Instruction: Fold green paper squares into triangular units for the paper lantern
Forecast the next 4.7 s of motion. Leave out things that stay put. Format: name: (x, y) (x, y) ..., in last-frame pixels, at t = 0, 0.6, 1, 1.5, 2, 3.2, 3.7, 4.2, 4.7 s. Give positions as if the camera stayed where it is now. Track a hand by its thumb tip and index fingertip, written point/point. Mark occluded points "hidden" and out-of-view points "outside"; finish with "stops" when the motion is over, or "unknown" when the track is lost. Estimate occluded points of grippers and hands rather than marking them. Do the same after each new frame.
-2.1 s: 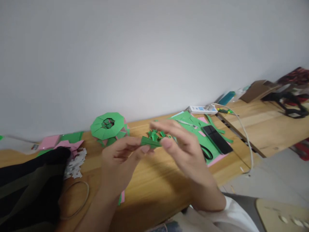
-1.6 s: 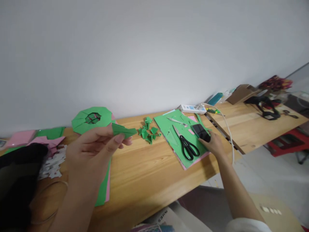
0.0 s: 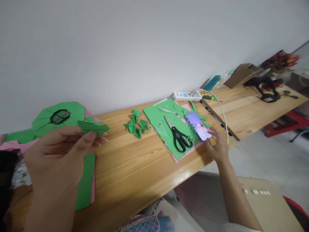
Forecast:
folded green paper unit: (93, 128) (90, 129) (91, 129) (89, 130) (95, 137) (84, 140) (71, 142) (74, 143) (77, 146)
left hand: (96, 133)/(89, 133) (94, 135)/(84, 134) (96, 135)/(88, 134) (94, 137)/(84, 134) (94, 144)/(84, 140) (93, 144)/(95, 145) (84, 143)/(86, 157) (83, 147)/(78, 164) (81, 150)/(81, 162)
right hand: (206, 138)/(209, 126) (204, 138)/(207, 126) (200, 132)/(204, 119) (199, 128)/(203, 116) (104, 165)/(95, 127) (77, 135)/(77, 142) (69, 141)/(49, 144) (87, 131)/(66, 123) (79, 135)/(83, 146)

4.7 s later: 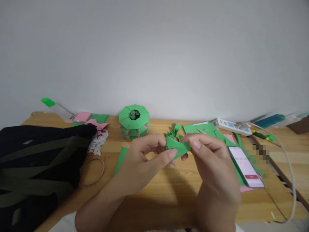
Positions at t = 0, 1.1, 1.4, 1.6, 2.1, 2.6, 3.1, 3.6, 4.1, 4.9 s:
folded green paper unit: (177, 147) (174, 143) (177, 144) (177, 146) (175, 144) (174, 146) (170, 139) (171, 137) (171, 138) (178, 139)
left hand: (177, 151)/(175, 160) (174, 148)/(173, 159) (173, 150)/(178, 154) (174, 150)/(177, 157) (172, 151)/(175, 159) (174, 150)/(176, 159) (171, 142)/(170, 152) (173, 140)/(174, 148) (171, 140)/(172, 147) (182, 144)/(175, 153)
right hand: (189, 141)/(183, 149) (180, 146)/(182, 141) (184, 153)/(182, 143) (190, 147)/(185, 143) (180, 149)/(181, 145) (180, 147)/(181, 147) (177, 135)/(175, 139) (176, 133)/(176, 140) (177, 140)/(175, 140) (181, 138)/(182, 140)

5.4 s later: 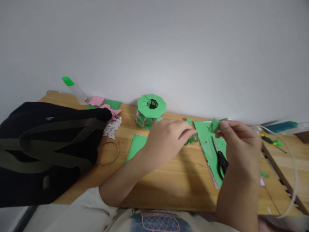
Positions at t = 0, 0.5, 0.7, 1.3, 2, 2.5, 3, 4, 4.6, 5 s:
folded green paper unit: (214, 125) (191, 141) stops
stack of green and pink paper: (136, 148) (136, 148) (136, 148) (133, 156) (134, 152) (135, 151) (137, 152) (138, 156) stops
pink paper sheet: hidden hidden hidden hidden hidden (149, 140) (150, 141) (150, 143) (146, 138) (142, 137)
left hand: (196, 132)/(191, 137) (156, 132)/(153, 136) (139, 144)/(141, 136) (141, 152)/(140, 137) (139, 151)/(141, 136) (138, 142)/(138, 136) (140, 143)/(138, 136) (139, 144)/(137, 138) (139, 141)/(138, 133) (140, 141)/(138, 135)
right hand: (218, 124)/(215, 127) (197, 146)/(196, 145) (180, 149)/(179, 148) (148, 144)/(146, 140) (147, 138)/(148, 141) (150, 139)/(149, 140) (152, 140)/(150, 141) (152, 142)/(150, 145) (145, 139)/(144, 136) (142, 140)/(142, 135)

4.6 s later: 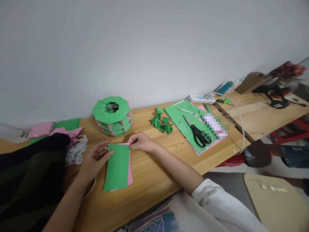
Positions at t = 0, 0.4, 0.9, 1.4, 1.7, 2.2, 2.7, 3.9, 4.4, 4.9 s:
pink paper sheet: (125, 144) (121, 145) (120, 145) (122, 143) (124, 145) (132, 150) (155, 153) stops
left hand: (114, 152)/(111, 145) (115, 151)/(114, 146) (116, 150)/(112, 147) (119, 148)/(114, 146) (117, 149)/(113, 145) (115, 148)/(113, 145) (114, 156)/(112, 148) (115, 184)/(111, 163) stops
right hand: (123, 146)/(120, 143) (120, 148)/(119, 144) (123, 148)/(123, 149) (122, 144)/(120, 139) (125, 142)/(123, 139) (134, 135)/(135, 136) (156, 136)/(158, 137) (122, 152)/(121, 145) (121, 152)/(121, 145) (124, 148)/(124, 148)

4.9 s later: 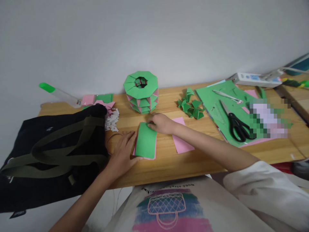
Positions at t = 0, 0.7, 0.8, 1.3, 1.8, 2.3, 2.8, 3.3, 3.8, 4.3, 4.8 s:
stack of green and pink paper: (146, 140) (142, 157) (140, 168) (147, 176) (145, 132) (150, 137) (148, 133) (142, 136) (142, 136) (146, 146) (146, 146)
pink paper sheet: (182, 136) (182, 136) (182, 136) (182, 136) (182, 136) (182, 136) (182, 136) (181, 138) (181, 136) (219, 119) (171, 81)
left hand: (140, 155)/(138, 134) (128, 169)/(128, 173) (126, 182)/(126, 194) (142, 189)/(142, 172) (148, 134)/(145, 130) (150, 135)/(147, 130) (144, 137)/(140, 128) (135, 135)/(131, 123) (142, 131)/(138, 124) (198, 83)/(191, 101) (179, 88)/(156, 62)
right hand: (149, 125)/(149, 126) (148, 141)/(139, 136) (145, 152)/(136, 148) (157, 148)/(152, 156) (148, 135)/(147, 132) (148, 137)/(148, 135) (150, 138)/(146, 135) (171, 127)/(167, 124) (181, 125)/(177, 123) (205, 89)/(198, 92) (202, 72)/(194, 65)

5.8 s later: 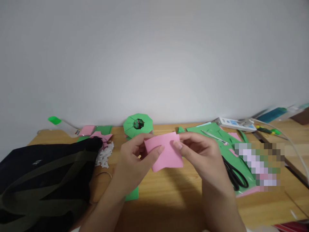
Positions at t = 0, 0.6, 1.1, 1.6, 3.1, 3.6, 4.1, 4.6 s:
pink paper sheet: (164, 151) (165, 158) (166, 158) (165, 157) (168, 151) (170, 145) (167, 149) (168, 141)
left hand: (162, 146)/(159, 143) (165, 153)/(161, 150) (165, 152)/(161, 151) (165, 153)/(160, 150) (151, 138)/(155, 140) (156, 143)/(156, 142) (153, 140)/(153, 141) (154, 136)/(152, 137)
right hand: (174, 144)/(172, 142) (177, 147)/(177, 145) (177, 147)/(179, 147) (177, 147)/(178, 145) (179, 141)/(179, 140) (184, 138)/(186, 135) (182, 141)/(182, 142) (184, 140)/(187, 139)

